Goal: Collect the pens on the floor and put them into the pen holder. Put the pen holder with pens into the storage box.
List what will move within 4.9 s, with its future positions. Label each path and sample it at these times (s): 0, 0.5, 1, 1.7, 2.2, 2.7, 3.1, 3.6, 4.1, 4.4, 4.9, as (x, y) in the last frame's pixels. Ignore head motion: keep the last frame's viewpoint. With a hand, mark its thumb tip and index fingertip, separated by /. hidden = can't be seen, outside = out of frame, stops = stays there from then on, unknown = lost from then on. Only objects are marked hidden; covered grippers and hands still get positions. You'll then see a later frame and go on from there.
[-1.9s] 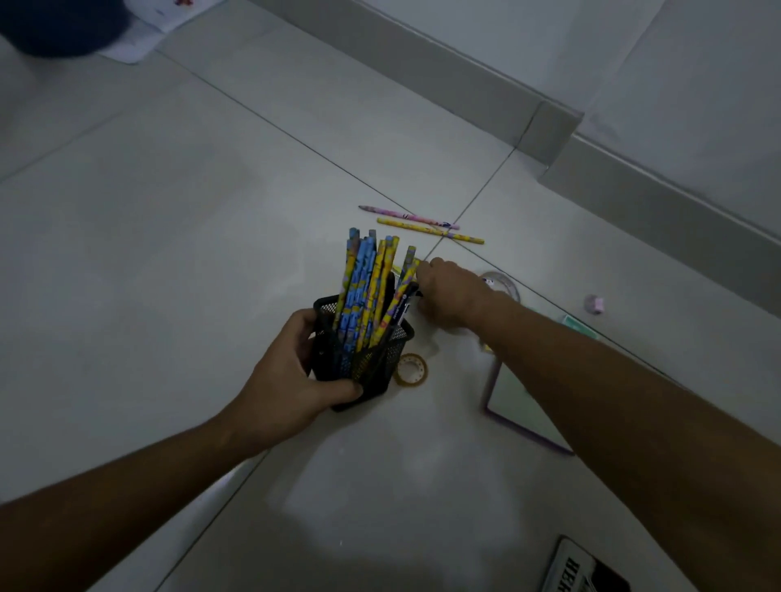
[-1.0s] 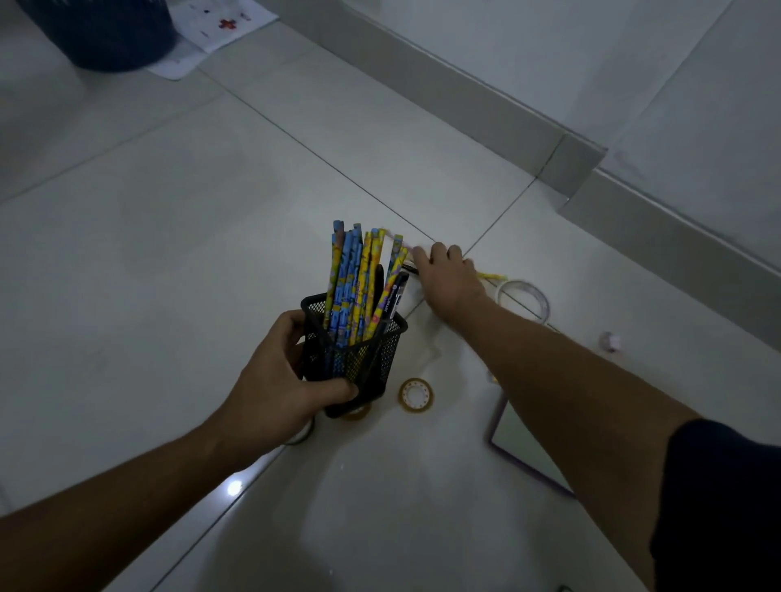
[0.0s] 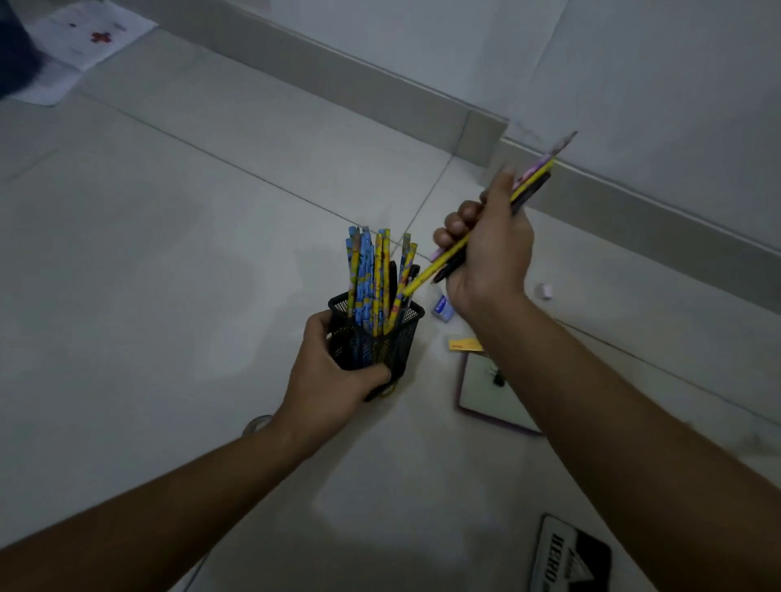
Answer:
black mesh pen holder: (376, 338) (405, 348) (436, 353) (564, 408) outside outside outside outside outside stops
bunch of pencils and a pen: (491, 222) (463, 290) (476, 314) (683, 376) outside outside outside outside outside stops
Hero stamp pad box: (571, 558) (571, 558) (571, 558) (571, 558) (571, 558) (571, 558) (571, 558) (571, 558) (571, 558) (571, 558) outside
left hand: (390, 372)/(352, 315) (440, 382)/(394, 323) (453, 395)/(424, 325) (611, 488)/(591, 378) outside outside outside outside outside outside/(714, 575) (560, 498)/(564, 485)
right hand: (502, 171)/(482, 203) (441, 274)/(427, 282) (505, 232)/(493, 211) (670, 408)/(649, 352) outside outside outside outside outside outside (550, 580)/(625, 532)

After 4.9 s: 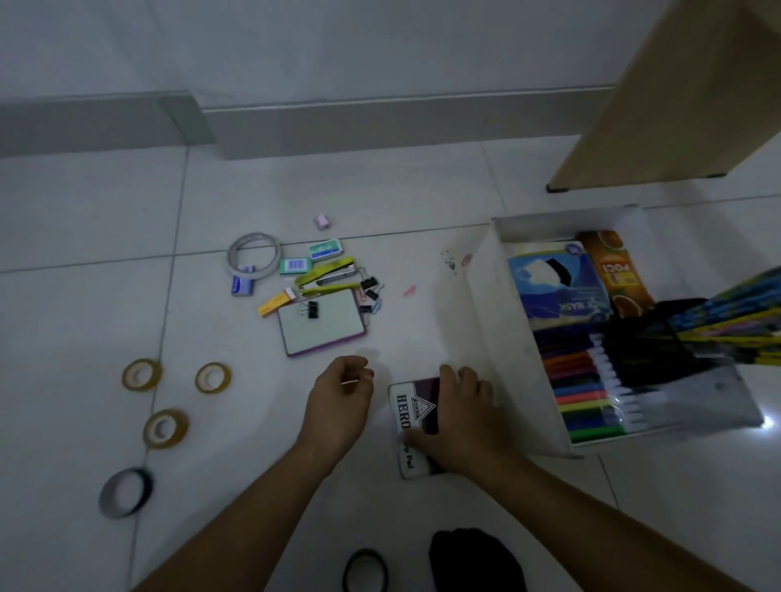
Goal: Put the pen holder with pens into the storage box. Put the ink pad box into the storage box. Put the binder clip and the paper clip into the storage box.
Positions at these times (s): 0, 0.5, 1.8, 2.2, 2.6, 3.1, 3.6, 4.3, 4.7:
Hero stamp pad box: (421, 426) (384, 402) (295, 371) (371, 354) (497, 339) (561, 393) (548, 390) (566, 399) hidden
purple-rimmed Hero stamp pad box: (321, 322) (321, 322) (342, 335) (386, 343) (515, 328) (572, 382) (557, 381) (574, 390) (571, 374)
left hand: (368, 372)/(369, 361) (344, 387)/(335, 371) (283, 367)/(286, 355) (361, 331)/(375, 320) (479, 314)/(511, 300) (557, 383)/(528, 325) (554, 384)/(529, 326) (511, 380)/(516, 367) (401, 342)/(405, 336)
right hand: (400, 430)/(443, 362) (356, 382)/(382, 355) (374, 315)/(361, 329) (418, 332)/(400, 329) (544, 329)/(534, 298) (587, 379)/(575, 361) (572, 385)/(573, 371) (570, 377)/(582, 348) (400, 318)/(402, 299)

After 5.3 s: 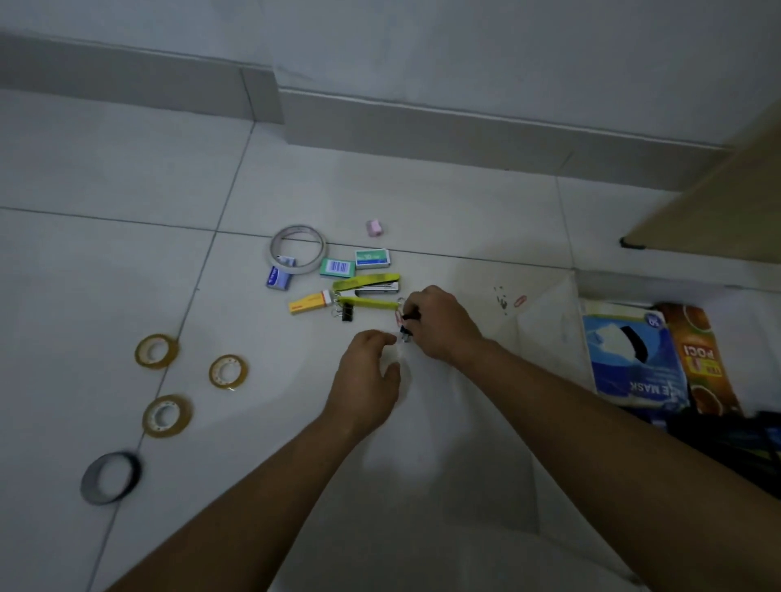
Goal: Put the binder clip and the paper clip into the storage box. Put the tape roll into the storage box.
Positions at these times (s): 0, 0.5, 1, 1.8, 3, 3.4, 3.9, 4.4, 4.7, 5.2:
black binder clip: (347, 312) (347, 312) (338, 312) (422, 363) hidden hidden hidden hidden hidden hidden
black binder clip: (412, 312) (451, 303) (453, 312) (457, 328) hidden hidden hidden hidden hidden hidden
thin black tape roll: outside outside outside outside outside outside outside outside (311, 560) (217, 361)
left hand: (395, 362)/(393, 334) (405, 352)/(403, 350) (345, 306)/(340, 299) (413, 363)/(421, 360) (641, 423)/(658, 403) (580, 401)/(603, 384) (401, 399)/(417, 380) (280, 542)/(300, 522) (242, 509)/(254, 489) (136, 487)/(81, 448)
right hand: (407, 321)/(408, 316) (442, 308)/(438, 306) (413, 346)/(410, 343) (445, 332)/(430, 323) (643, 433)/(643, 401) (639, 411)/(635, 393) (448, 380)/(451, 363) outside outside/(288, 539) (218, 388)/(203, 346)

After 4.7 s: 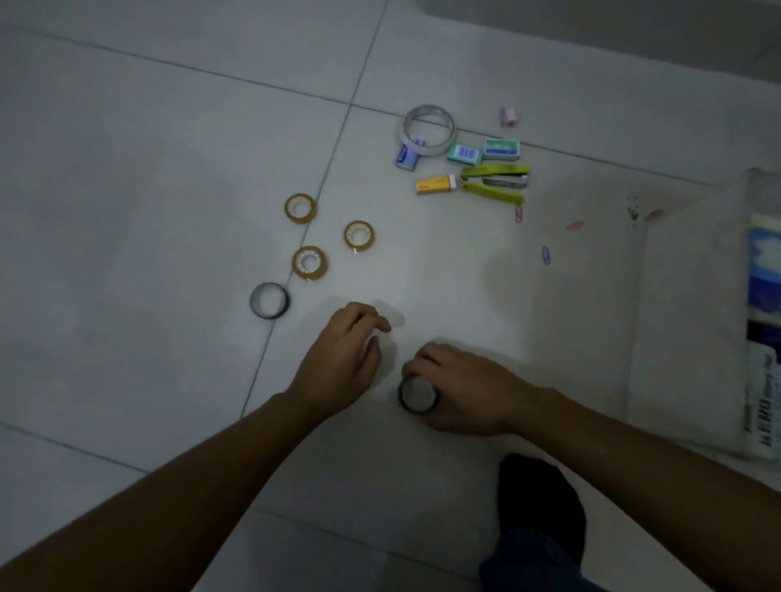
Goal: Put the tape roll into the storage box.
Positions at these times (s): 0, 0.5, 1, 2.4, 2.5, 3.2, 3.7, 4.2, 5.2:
thin black tape roll: (419, 394) (342, 224) (339, 224) (616, 275) (769, 297) outside outside (778, 433) (762, 424)
black tape roll: (270, 300) (270, 300) (308, 252) (527, 234) (616, 241) (779, 383) (780, 391) (761, 376) (772, 376)
yellow tape roll: (359, 236) (354, 233) (350, 230) (562, 279) (685, 290) hidden hidden hidden hidden
thick yellow tape roll: (310, 262) (310, 262) (308, 257) (543, 239) (635, 248) hidden hidden hidden hidden
yellow tape roll: (300, 207) (300, 207) (300, 207) (545, 241) (631, 249) hidden hidden hidden hidden
left hand: (374, 340)/(384, 328) (289, 310)/(250, 273) (321, 258)/(291, 222) (555, 258)/(551, 215) (646, 271)/(645, 218) (774, 413)/outside outside (760, 401)/outside outside/(780, 361)
right hand: (423, 413)/(404, 373) (352, 247)/(341, 209) (339, 249)/(335, 206) (560, 290)/(570, 247) (683, 298)/(703, 252) (759, 428)/(778, 382) outside/(777, 382) outside/(762, 382) outside

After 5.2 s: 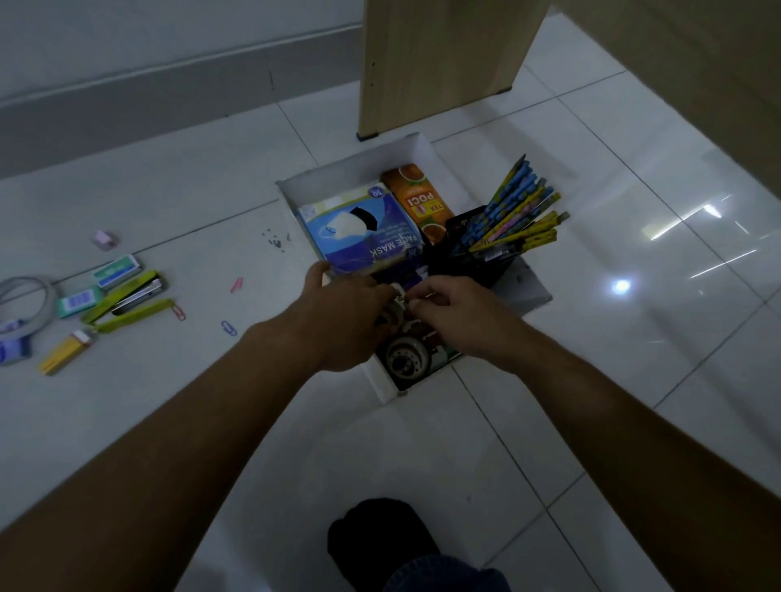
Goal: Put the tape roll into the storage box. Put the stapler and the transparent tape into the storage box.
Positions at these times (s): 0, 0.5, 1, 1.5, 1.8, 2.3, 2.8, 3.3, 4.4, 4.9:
lime green stapler: (127, 302) (127, 302) (127, 302) (127, 302) (113, 314) (116, 316) (154, 268) (412, 266) (430, 297) (426, 301)
large transparent tape roll: (21, 306) (21, 306) (21, 306) (21, 306) (21, 306) (20, 307) (86, 261) (321, 248) (370, 263) (355, 228)
left hand: (398, 315)/(392, 296) (385, 317)/(377, 296) (275, 302)/(272, 279) (98, 373)/(88, 356) (73, 378)/(63, 368) (44, 360)/(37, 339) (91, 289)/(74, 313) (316, 278)/(294, 276) (375, 298)/(363, 281) (348, 267)/(326, 216)
right hand: (410, 297)/(400, 296) (384, 299)/(383, 292) (302, 244)/(307, 247) (124, 323)/(122, 299) (136, 319)/(112, 283) (107, 334)/(138, 311) (130, 268)/(158, 277) (401, 271)/(415, 280) (437, 313)/(455, 309) (374, 233)/(371, 241)

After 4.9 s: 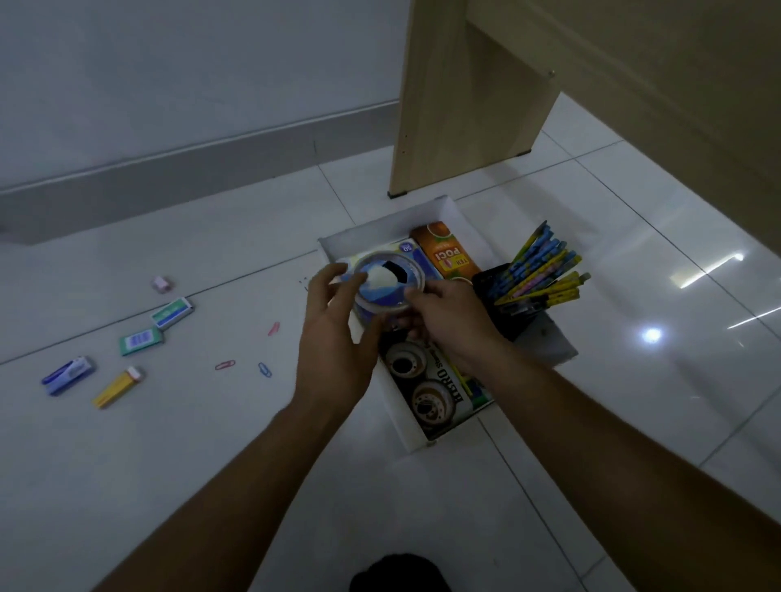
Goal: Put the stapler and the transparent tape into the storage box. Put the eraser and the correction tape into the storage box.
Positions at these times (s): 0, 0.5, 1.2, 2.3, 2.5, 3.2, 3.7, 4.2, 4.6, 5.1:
large transparent tape roll: (388, 282) (363, 265) (358, 263) (358, 263) (358, 263) (358, 263) (358, 263) hidden hidden hidden
blue and white eraser: (68, 375) (68, 375) (68, 375) (56, 400) (83, 410) (258, 377) (362, 275) (346, 258) (343, 264) hidden
small green and blue box: (172, 312) (172, 312) (172, 312) (139, 347) (131, 344) (257, 367) (368, 265) (350, 247) (346, 253) hidden
small green barcode box: (140, 341) (140, 341) (140, 341) (146, 353) (139, 350) (262, 372) (365, 270) (348, 254) (345, 259) hidden
left hand: (382, 318)/(365, 272) (353, 320)/(338, 291) (136, 389)/(130, 370) (71, 411)/(51, 400) (90, 433)/(77, 414) (229, 365)/(244, 353) (320, 296)/(324, 291) (361, 318)/(340, 291) (354, 320)/(343, 298) (274, 341)/(280, 340)
right hand: (406, 287)/(402, 294) (369, 260)/(398, 258) (169, 325)/(168, 312) (150, 351)/(131, 332) (139, 353)/(121, 328) (258, 375)/(229, 340) (359, 279)/(362, 249) (347, 243)/(363, 264) (351, 245)/(363, 265) (282, 252)/(288, 245)

